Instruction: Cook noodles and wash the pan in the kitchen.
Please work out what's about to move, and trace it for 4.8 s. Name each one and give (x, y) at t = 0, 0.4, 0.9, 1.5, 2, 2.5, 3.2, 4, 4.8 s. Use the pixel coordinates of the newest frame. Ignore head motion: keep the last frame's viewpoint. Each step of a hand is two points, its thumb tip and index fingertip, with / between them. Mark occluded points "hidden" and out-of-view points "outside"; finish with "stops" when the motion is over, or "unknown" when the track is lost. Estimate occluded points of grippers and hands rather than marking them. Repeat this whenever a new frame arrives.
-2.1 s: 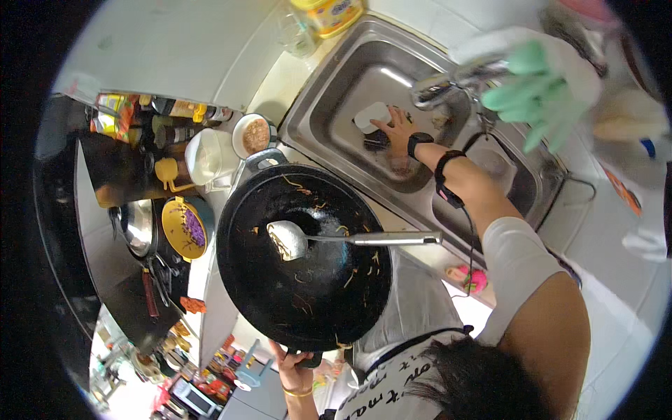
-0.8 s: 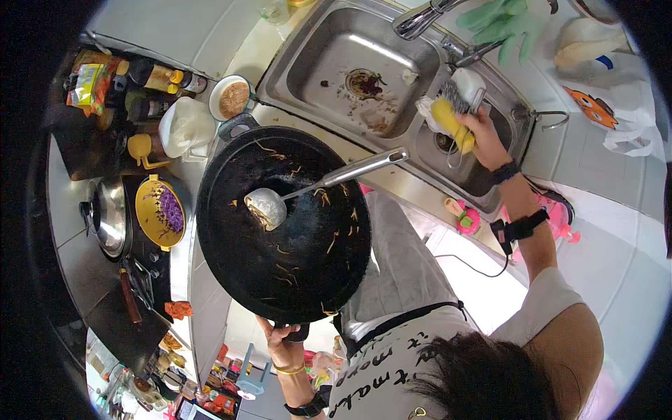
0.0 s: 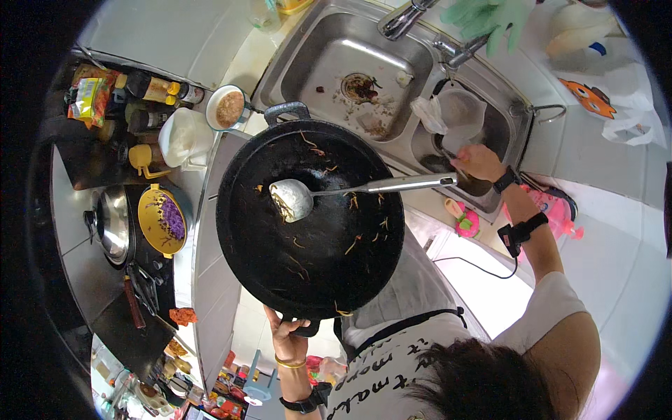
bunch of sponges and scourers: (453, 149) (453, 162) stops
metal drain strainer: (359, 88) (359, 88) (359, 88) (359, 88) (359, 88) (359, 88) (360, 91) (363, 93) (328, 105)
pale food scrap: (404, 79) (404, 79) (404, 79) (408, 85) (364, 89) hidden hidden hidden hidden
left hand: (299, 324)/(270, 290) (306, 311)/(273, 283) (308, 306)/(278, 283) (305, 310)/(277, 281) (307, 311)/(280, 283) (308, 308)/(278, 283) stops
right hand: (454, 166)/(459, 151) (385, 103)/(385, 102) (389, 129)/(386, 128) (417, 94)/(417, 89) (374, 93)/(378, 89) (377, 108)/(374, 100) (360, 106)/(373, 99) (367, 104)/(372, 97) (344, 111)/(334, 108)

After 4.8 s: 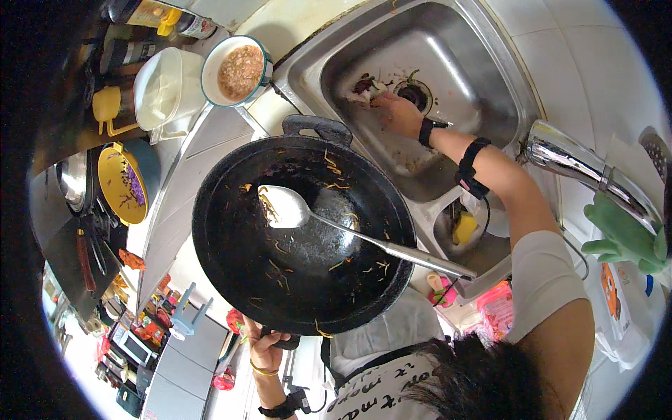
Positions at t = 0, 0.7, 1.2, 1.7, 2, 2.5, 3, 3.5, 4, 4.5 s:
black wok: (303, 234) (308, 230) (302, 235) (293, 251) (265, 272) (247, 276) (260, 268) (260, 263) (265, 267) (249, 287)
metal spatula: (344, 229) (350, 225) (343, 224) (327, 238) (294, 255) (268, 261) (277, 252) (277, 246) (282, 249) (267, 261)
metal drain strainer: (366, 91) (371, 86) (367, 88) (372, 88) (392, 92) (293, 134) (302, 121) (298, 117) (292, 121) (266, 185)
left hand: (278, 337)/(250, 298) (278, 332)/(251, 293) (282, 338)/(257, 303) (281, 351)/(257, 318) (268, 359)/(246, 330) (251, 349)/(233, 325) (262, 339)/(248, 319) (265, 337)/(249, 316) (271, 339)/(254, 319) (254, 358)/(234, 332)
right hand: (384, 115)/(374, 104) (448, 106)/(443, 97) (380, 93)/(377, 80) (372, 105)/(363, 76) (375, 121)/(375, 78) (271, 164)/(282, 126) (300, 137)/(297, 117) (297, 130)/(291, 110) (292, 133)/(284, 112) (272, 205)/(264, 156)

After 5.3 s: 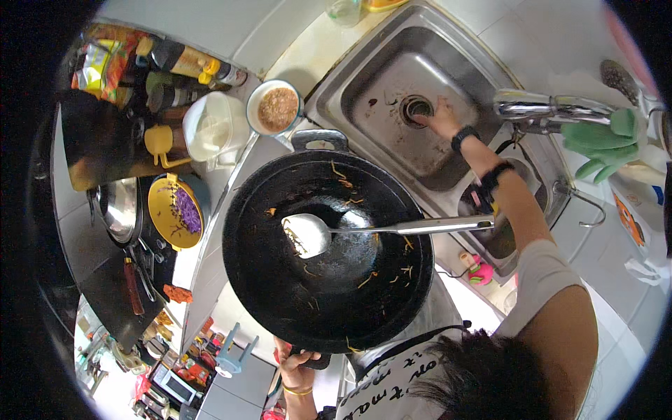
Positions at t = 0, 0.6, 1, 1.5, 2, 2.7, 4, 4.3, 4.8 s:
black wok: (328, 252) (341, 212) (338, 211) (337, 210) (335, 211) (335, 213) (408, 109) (406, 113) (413, 115)
metal spatula: (365, 230) (372, 197) (364, 201) (365, 200) (363, 202) (363, 208) (430, 92) (423, 106) (431, 117)
chrome faucet spray head: (518, 106) (518, 106) (518, 106) (489, 102) (452, 140) (442, 44) (489, 105) (481, 95) (493, 91)
left hand: (308, 355)/(284, 319) (304, 311)/(283, 269) (289, 302)/(272, 260) (286, 303)/(275, 263) (284, 304)/(272, 263) (286, 303)/(273, 263) (366, 161)/(355, 129) (369, 155)/(360, 136) (379, 145)/(368, 136)
right hand: (418, 119)/(441, 97) (446, 104)/(454, 94) (452, 112)/(441, 108) (475, 115)/(480, 107) (443, 148)/(462, 151) (430, 56)/(435, 42) (466, 127)/(473, 106) (491, 113)/(484, 95) (477, 121)/(481, 116)

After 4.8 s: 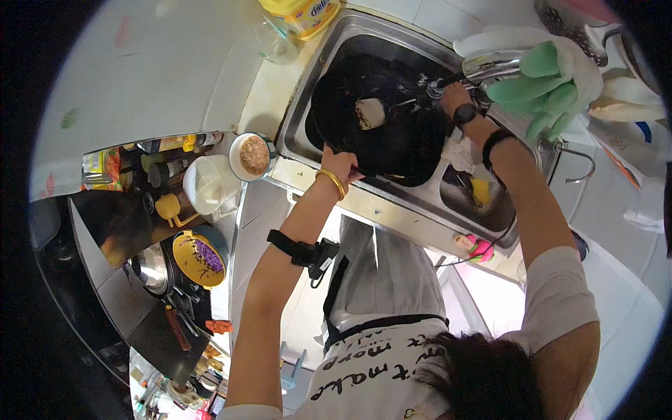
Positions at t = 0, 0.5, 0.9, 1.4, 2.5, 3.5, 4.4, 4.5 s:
metal spatula: (404, 103) (404, 123) (403, 148) (416, 131) stops
white dishcloth: (458, 153) (458, 153) (458, 153) (458, 153) (458, 153) (445, 142) (453, 157) (454, 154)
left hand: (354, 157)/(343, 150) (363, 155)/(329, 121) (414, 103)/(427, 109) (405, 87)/(411, 89) (401, 146)/(400, 139) (323, 84)/(312, 63) (359, 157)/(316, 137) (358, 156)/(316, 138)
right hand: (446, 100)/(448, 95) (429, 149)/(429, 135) (424, 167)/(417, 167) (515, 219)/(506, 215) (475, 207)/(480, 205) (444, 142)/(453, 141) (457, 154)/(460, 161) (460, 154)/(463, 162)

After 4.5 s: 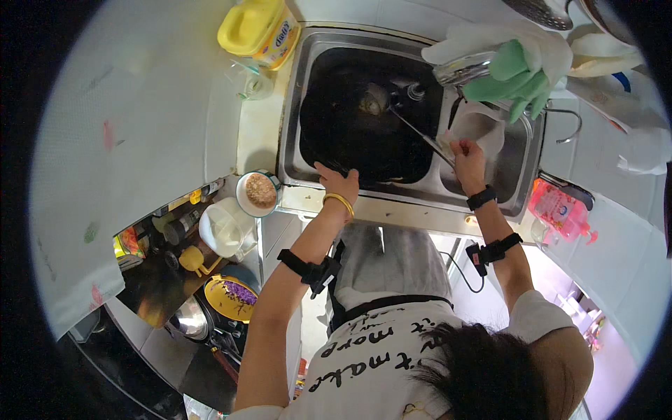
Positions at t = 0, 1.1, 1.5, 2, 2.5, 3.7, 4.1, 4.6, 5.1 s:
metal spatula: (410, 124) (410, 124) (410, 124) (410, 124) (394, 130) (403, 136) (388, 146) (382, 178) (383, 191)
white dishcloth: (447, 143) (284, 3) (290, 31) (415, 76) hidden (377, 141) (415, 121) (394, 130) (403, 107)
chrome faucet spray head: (415, 91) (415, 91) (416, 91) (417, 90) (420, 116) (418, 98) stops
left hand: (357, 170)/(313, 162) (254, 17)/outside (255, 21)/outside (358, 158)/(351, 134) (426, 167)/(417, 153) (429, 156)/(437, 162) (403, 183)/(405, 190) (394, 228)/(393, 236) (393, 221)/(390, 238)
right hand: (453, 141)/(457, 147) outside (312, 28)/(298, 26) (415, 81)/(413, 72) (430, 88)/(426, 81) (393, 144)/(389, 136) (425, 111)/(420, 115) (387, 131)/(398, 121) (395, 118)/(395, 104)

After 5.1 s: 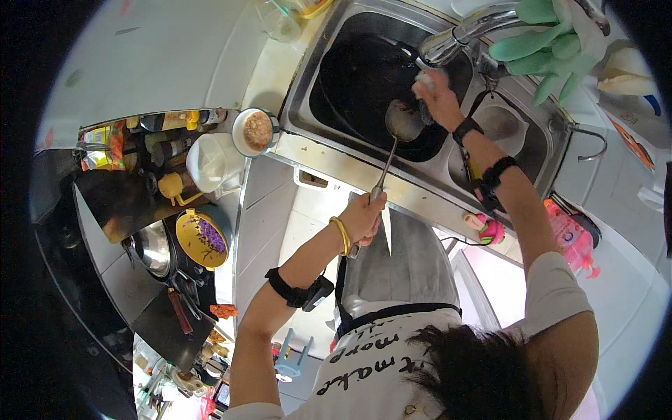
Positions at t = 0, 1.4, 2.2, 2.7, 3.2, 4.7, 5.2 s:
metal spatula: (386, 168) (395, 163) (340, 120) (312, 94) (321, 79) (312, 90) (314, 89)
white dishcloth: (427, 83) (388, 116) (395, 107) (394, 107) (403, 116) (392, 106) (396, 138)
left hand: (386, 194)/(379, 212) (372, 212)/(362, 205) (326, 179)/(314, 171) (311, 137)/(299, 133) (317, 116)/(307, 108) (309, 124)/(301, 115) (312, 122)/(302, 118)
right hand: (417, 90)/(420, 79) (399, 118)/(394, 107) (399, 129)/(399, 118) (400, 126)/(395, 115) (406, 120)/(401, 109) (401, 114)/(392, 106) (400, 143)/(389, 135)

